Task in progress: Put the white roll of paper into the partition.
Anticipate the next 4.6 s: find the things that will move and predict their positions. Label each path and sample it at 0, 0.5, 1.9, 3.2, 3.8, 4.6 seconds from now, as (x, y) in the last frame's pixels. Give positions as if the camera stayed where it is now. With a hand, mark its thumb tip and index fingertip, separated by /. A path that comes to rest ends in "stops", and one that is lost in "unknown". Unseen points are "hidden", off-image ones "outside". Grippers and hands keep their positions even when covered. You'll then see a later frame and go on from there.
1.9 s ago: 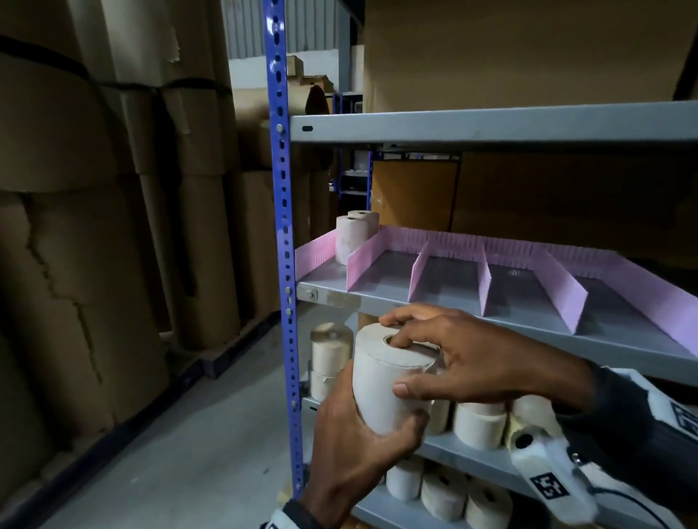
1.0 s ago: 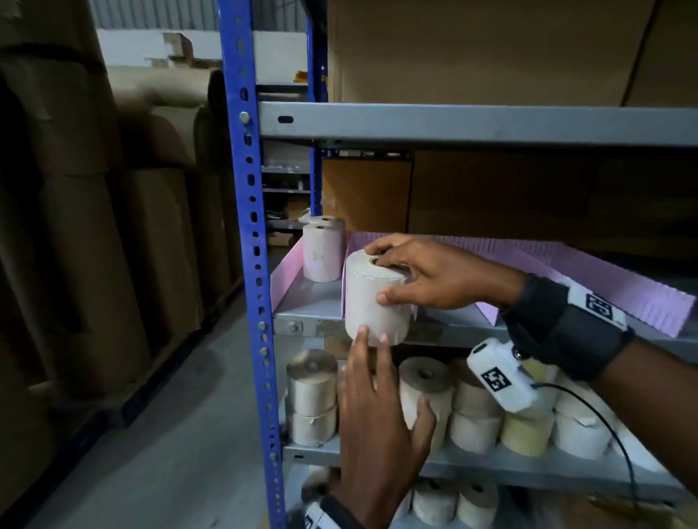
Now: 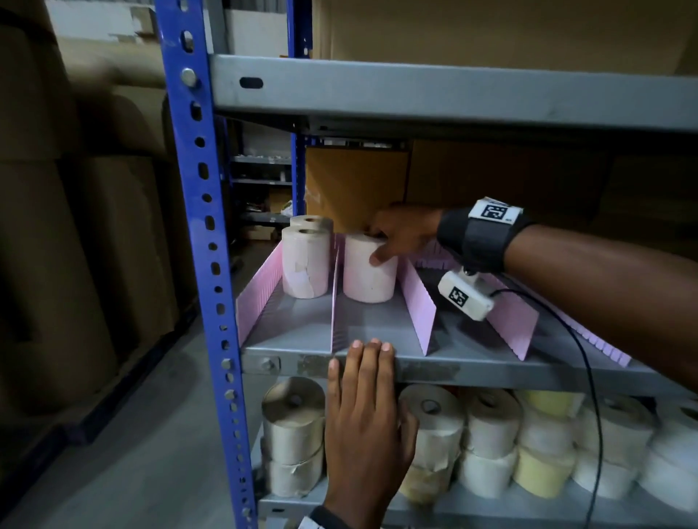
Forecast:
white paper roll: (369, 267) (367, 254) stops
left hand: (397, 413)/(381, 353) (394, 405)/(380, 353) (408, 519)/(384, 433) outside outside outside
right hand: (370, 261)/(385, 249) (367, 250)/(379, 236) (405, 309)/(404, 268) outside outside outside

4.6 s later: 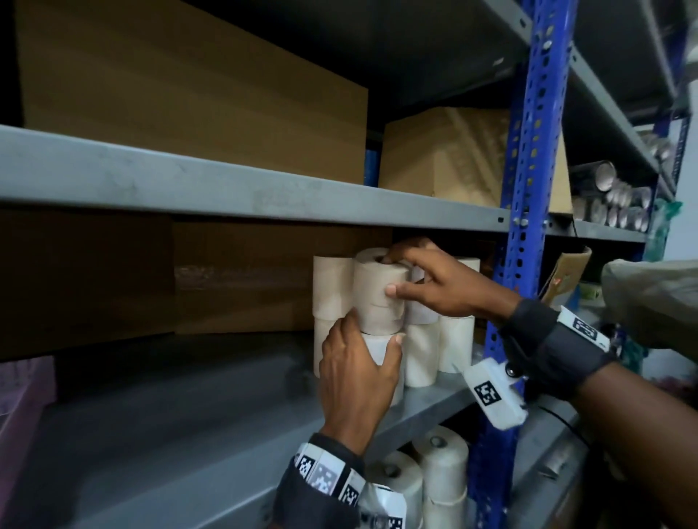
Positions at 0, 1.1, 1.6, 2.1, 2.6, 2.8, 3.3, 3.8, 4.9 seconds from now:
off-white paper roll: (381, 291) hidden hidden hidden hidden hidden hidden hidden outside

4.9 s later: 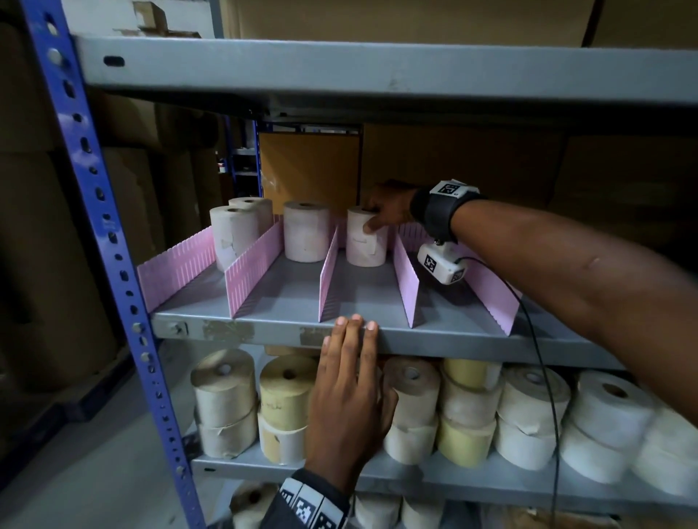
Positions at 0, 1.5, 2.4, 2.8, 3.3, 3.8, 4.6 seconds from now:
left hand: (382, 383)/(366, 331) (436, 525)/(411, 413) outside outside outside outside outside
right hand: (364, 227)/(371, 215) (501, 373)/(502, 320) outside outside outside outside outside

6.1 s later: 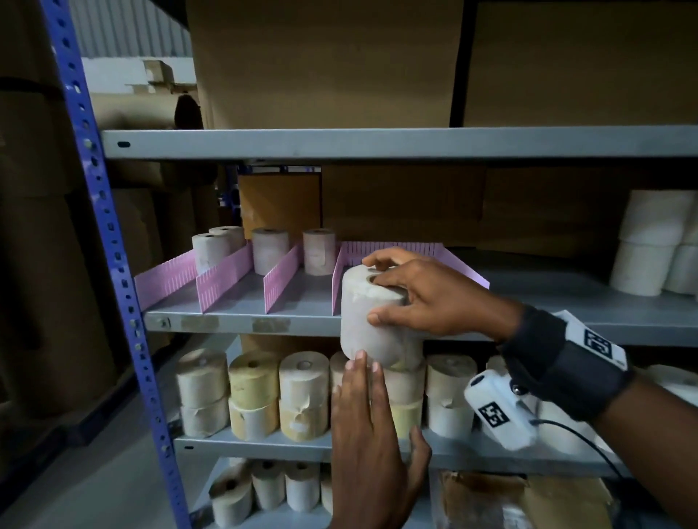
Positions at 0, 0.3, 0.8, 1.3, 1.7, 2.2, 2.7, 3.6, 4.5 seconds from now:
white paper roll: (375, 316) (371, 296) (369, 284) (367, 266) (367, 257) stops
left hand: (418, 436)/(380, 369) (409, 394)/(374, 343) (400, 371)/(375, 325) (385, 345)/(369, 316) (380, 332)/(370, 315) (378, 332)/(369, 315) (378, 332)/(369, 316) (442, 404)/(441, 387) outside/(693, 264)
right hand: (368, 317)/(369, 295) (365, 292)/(364, 274) (364, 276)/(373, 273) (365, 259)/(369, 248) (365, 252)/(375, 247) (365, 247)/(369, 236) (366, 249)/(368, 236) (507, 359)/(506, 339) outside

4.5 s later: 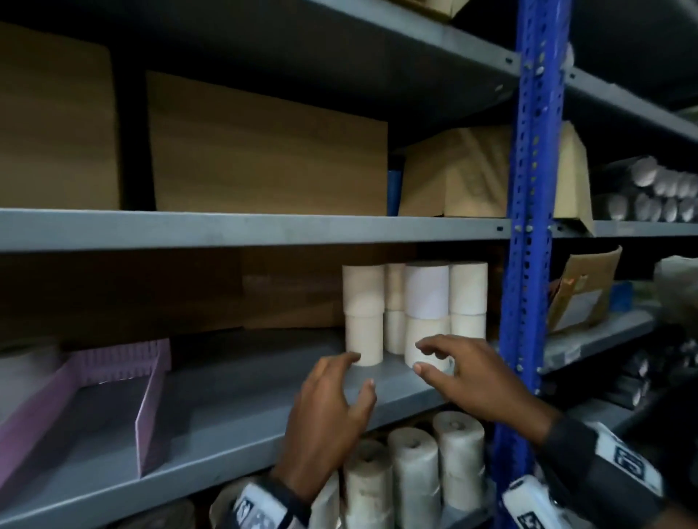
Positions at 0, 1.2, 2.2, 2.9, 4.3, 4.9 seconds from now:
cream paper roll: (363, 289) (367, 291) outside outside (103, 382) (112, 366)
left hand: (373, 376)/(360, 347) (380, 303)/(368, 282) outside/(190, 515) outside outside/(71, 505) outside/(72, 511)
right hand: (413, 366)/(413, 345) (367, 280)/(362, 261) outside/(187, 511) outside (99, 379)/(111, 368) (106, 364)/(117, 346)

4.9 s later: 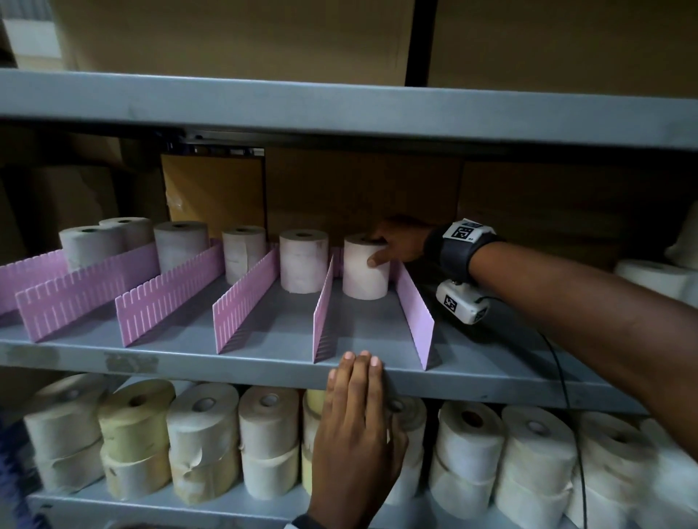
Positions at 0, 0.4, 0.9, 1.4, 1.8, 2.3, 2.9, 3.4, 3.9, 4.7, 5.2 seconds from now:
cream paper roll: (652, 277) (652, 277) (652, 277) (652, 277) (652, 277) (652, 277) (645, 296) outside outside hidden outside
left hand: (385, 438)/(366, 375) (384, 440)/(366, 378) (389, 454)/(372, 371) (509, 520)/(495, 422) outside (637, 326)/(601, 278) (629, 311)/(620, 303) outside outside unknown
right hand: (368, 263)/(370, 249) (369, 261)/(370, 247) (390, 255)/(387, 234) (652, 430)/(626, 384) outside (697, 302)/(697, 275) (640, 275)/(639, 262) outside outside unknown

